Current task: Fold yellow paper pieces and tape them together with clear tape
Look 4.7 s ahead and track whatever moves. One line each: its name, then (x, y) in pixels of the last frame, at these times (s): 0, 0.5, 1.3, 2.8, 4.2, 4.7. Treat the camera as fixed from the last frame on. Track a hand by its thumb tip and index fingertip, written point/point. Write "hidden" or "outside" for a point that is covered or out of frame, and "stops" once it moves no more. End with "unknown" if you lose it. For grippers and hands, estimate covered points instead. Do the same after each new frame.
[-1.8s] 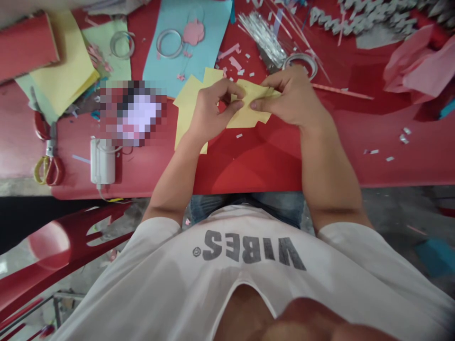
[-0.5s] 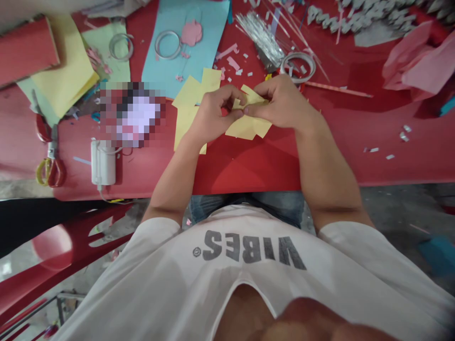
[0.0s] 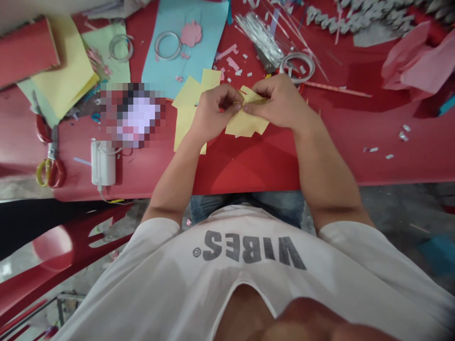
folded yellow paper pieces: (247, 116) (246, 116) (246, 116) (242, 123) stops
roll of clear tape: (296, 67) (296, 67) (296, 67) hidden (256, 75) (262, 72)
left hand: (245, 104)/(240, 104) (243, 99)/(241, 98) (242, 97)/(237, 102) (231, 108)/(232, 97) (242, 101)/(242, 89) (244, 101)/(246, 85)

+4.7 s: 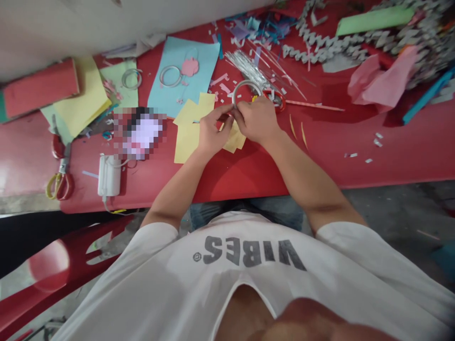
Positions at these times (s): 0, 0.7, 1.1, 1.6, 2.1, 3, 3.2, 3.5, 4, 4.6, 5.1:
roll of clear tape: (247, 97) (269, 83) (275, 93) stops
left hand: (234, 118)/(235, 106) (206, 99)/(211, 110) (223, 109)/(227, 99) (227, 124)/(235, 104) (228, 129)/(236, 104) (234, 128)/(240, 101) (232, 128)/(239, 101) (220, 115)/(233, 90) (216, 115)/(234, 96) (210, 103)/(234, 98) (213, 106)/(238, 99)
right hand: (233, 112)/(237, 114) (243, 100)/(253, 108) (241, 98)/(246, 98) (240, 106)/(248, 110) (241, 107)/(249, 112) (242, 108)/(250, 118) (242, 108)/(248, 118) (246, 103)/(253, 110) (247, 98)/(249, 96) (234, 109)/(237, 107) (237, 107)/(237, 107)

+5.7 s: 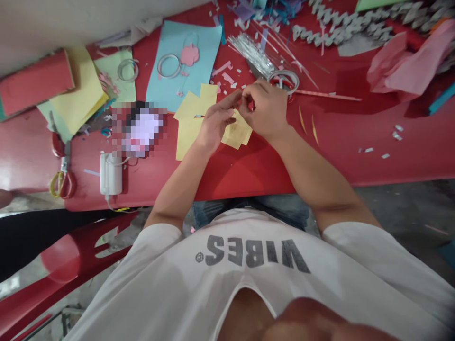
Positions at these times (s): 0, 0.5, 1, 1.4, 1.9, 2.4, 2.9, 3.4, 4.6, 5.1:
left hand: (231, 113)/(245, 93) (226, 106)/(241, 92) (235, 115)/(247, 93) (226, 110)/(243, 89) (231, 112)/(243, 95) (224, 101)/(238, 99) (222, 99)/(229, 107) (208, 85)/(235, 96) (221, 101)/(223, 102) (234, 138)/(227, 122)
right hand: (240, 100)/(241, 102) (240, 104)/(242, 94) (245, 99)/(243, 100) (239, 102)/(240, 101) (236, 107)/(239, 108) (238, 96)/(244, 104) (231, 105)/(248, 103) (236, 104)/(236, 94) (255, 82)/(255, 89) (240, 103)/(245, 78)

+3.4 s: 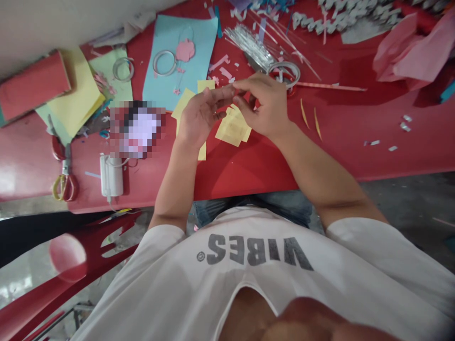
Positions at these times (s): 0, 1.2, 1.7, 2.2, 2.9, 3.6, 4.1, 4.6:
folded yellow paper pieces: (234, 127) (234, 127) (236, 129) (236, 131) (236, 130) (233, 110) (236, 128) (234, 132)
left hand: (204, 80)/(233, 91) (218, 97)/(220, 99) (233, 135)/(225, 119) (227, 125)/(226, 120) (231, 133)/(228, 119) (233, 103)/(227, 101) (235, 115)/(232, 118) (235, 116)/(231, 121)
right hand: (234, 100)/(234, 89) (253, 76)/(253, 83) (238, 98)/(242, 72) (237, 115)/(233, 78) (243, 110)/(237, 83) (237, 104)/(244, 70) (242, 107)/(238, 80) (240, 112)/(236, 93)

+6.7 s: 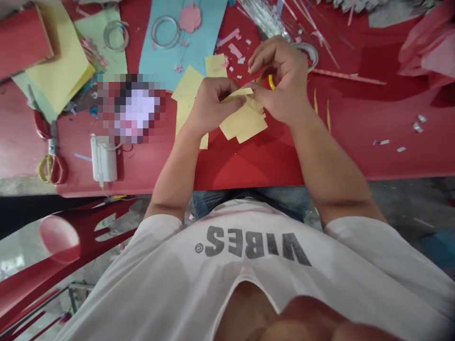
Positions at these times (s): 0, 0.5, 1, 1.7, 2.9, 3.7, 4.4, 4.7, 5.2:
folded yellow paper pieces: (243, 116) (239, 114) (239, 113) (239, 109) (241, 113) (239, 92) (237, 109) stops
roll of clear tape: (301, 58) (301, 58) (301, 58) (301, 58) (301, 58) (301, 58) (295, 54) (293, 51) (249, 58)
left hand: (247, 96)/(235, 105) (238, 95)/(234, 101) (240, 96)/(240, 100) (238, 99)/(240, 103) (246, 96)/(239, 103) (238, 88)/(229, 74) (224, 100)/(225, 82) (234, 90)/(230, 80) (248, 83)/(243, 54)
right hand: (247, 89)/(254, 76) (239, 100)/(246, 95) (239, 96)/(245, 96) (247, 92)/(246, 94) (244, 92)/(247, 97) (247, 89)/(253, 57) (282, 77)/(277, 66) (285, 70)/(282, 57) (240, 90)/(249, 73)

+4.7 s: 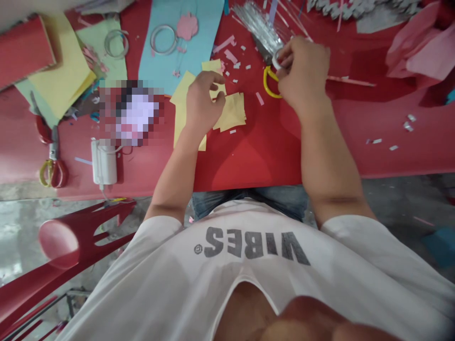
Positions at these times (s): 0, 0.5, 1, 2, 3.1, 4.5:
roll of clear tape: (286, 57) (244, 64) (251, 70) (249, 71) (289, 58) hidden
left hand: (231, 94)/(227, 84) (243, 87)/(238, 60) (237, 90)/(224, 47) (211, 68)/(214, 82) (237, 99)/(247, 76) (242, 107)/(254, 71)
right hand: (279, 75)/(275, 62) (236, 93)/(244, 77) (236, 94)/(249, 98) (239, 92)/(244, 103) (248, 82)/(256, 89) (254, 79)/(260, 90)

